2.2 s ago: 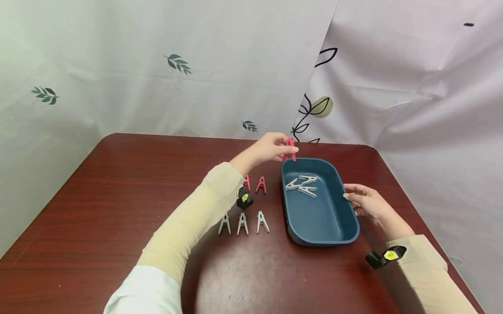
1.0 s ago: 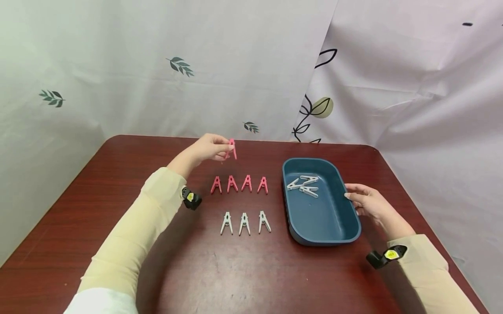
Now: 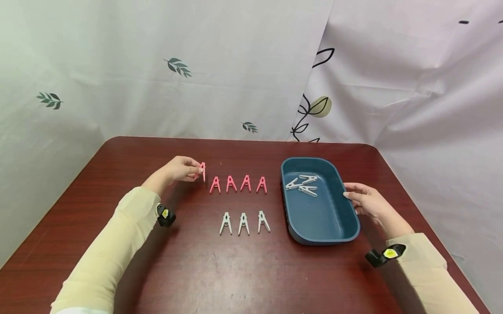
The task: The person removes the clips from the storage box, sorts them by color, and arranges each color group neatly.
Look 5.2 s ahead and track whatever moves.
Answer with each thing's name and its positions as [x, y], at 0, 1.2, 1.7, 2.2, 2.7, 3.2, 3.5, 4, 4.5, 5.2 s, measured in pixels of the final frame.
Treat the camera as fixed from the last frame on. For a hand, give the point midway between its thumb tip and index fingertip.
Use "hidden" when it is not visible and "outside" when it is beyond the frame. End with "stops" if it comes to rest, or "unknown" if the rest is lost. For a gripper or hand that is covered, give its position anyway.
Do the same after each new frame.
pink clothespin: [202, 172] [198, 182] stops
left hand: [196, 171] [192, 182] [188, 178] [190, 182] [190, 174] [210, 155] [228, 149] [257, 150] [289, 160] [311, 179]

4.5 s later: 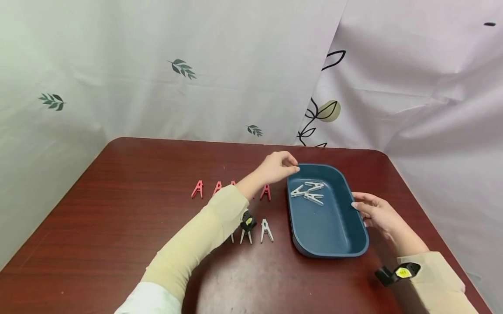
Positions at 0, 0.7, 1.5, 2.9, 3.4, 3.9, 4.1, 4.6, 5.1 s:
white clothespin: [314, 198] [314, 198] [314, 198] [322, 210] [317, 212] [314, 210] [310, 206] [295, 192] [277, 192]
left hand: [295, 167] [318, 187] [318, 198] [320, 212] [316, 214] [311, 211] [309, 207] [295, 191] [278, 187]

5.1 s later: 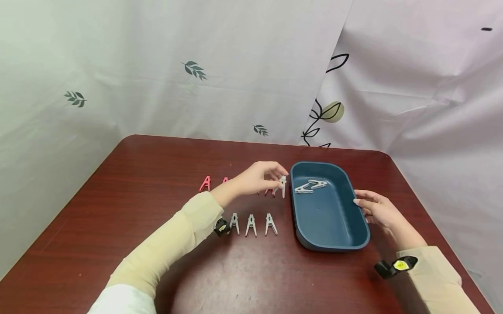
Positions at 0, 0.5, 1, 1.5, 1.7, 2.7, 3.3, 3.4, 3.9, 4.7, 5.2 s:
white clothespin: [281, 186] [257, 187] [233, 195] [216, 205] [215, 213] [217, 221] stops
left hand: [282, 182] [258, 182] [234, 189] [214, 199] [213, 207] [214, 214] [221, 196] [228, 190] [267, 178] [311, 182] [318, 188]

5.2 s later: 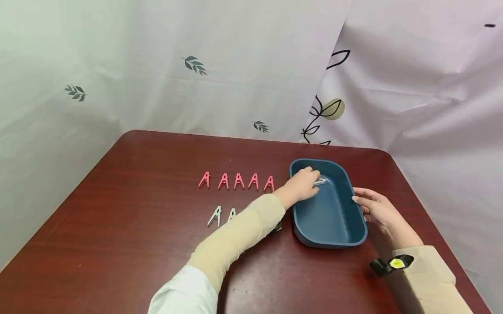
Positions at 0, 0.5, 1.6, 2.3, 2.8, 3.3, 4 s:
white clothespin: hidden hidden [316, 187] [316, 184] [307, 180] [294, 177] [265, 177]
left hand: [317, 185] [309, 187] [312, 184] [315, 185] [309, 182] [296, 177] [265, 177]

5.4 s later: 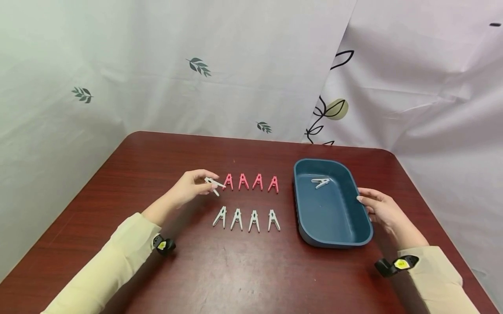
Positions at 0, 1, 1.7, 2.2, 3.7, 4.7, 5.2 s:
white clothespin: [214, 185] [202, 205] [202, 210] stops
left hand: [211, 183] [199, 203] [198, 208] [199, 201] [300, 171] [329, 173] [330, 181]

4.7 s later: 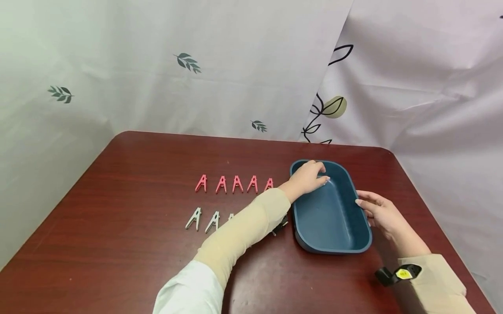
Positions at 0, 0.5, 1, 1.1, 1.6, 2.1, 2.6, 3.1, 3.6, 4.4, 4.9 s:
white clothespin: [325, 181] [325, 181] [323, 186] [323, 185] [326, 182] [325, 179] [325, 182] [325, 187] [319, 182] [293, 173] [273, 179]
left hand: [326, 176] [328, 183] [321, 194] [322, 195] [325, 191] [322, 181] [324, 185] [325, 188] [318, 181] [292, 169] [269, 173]

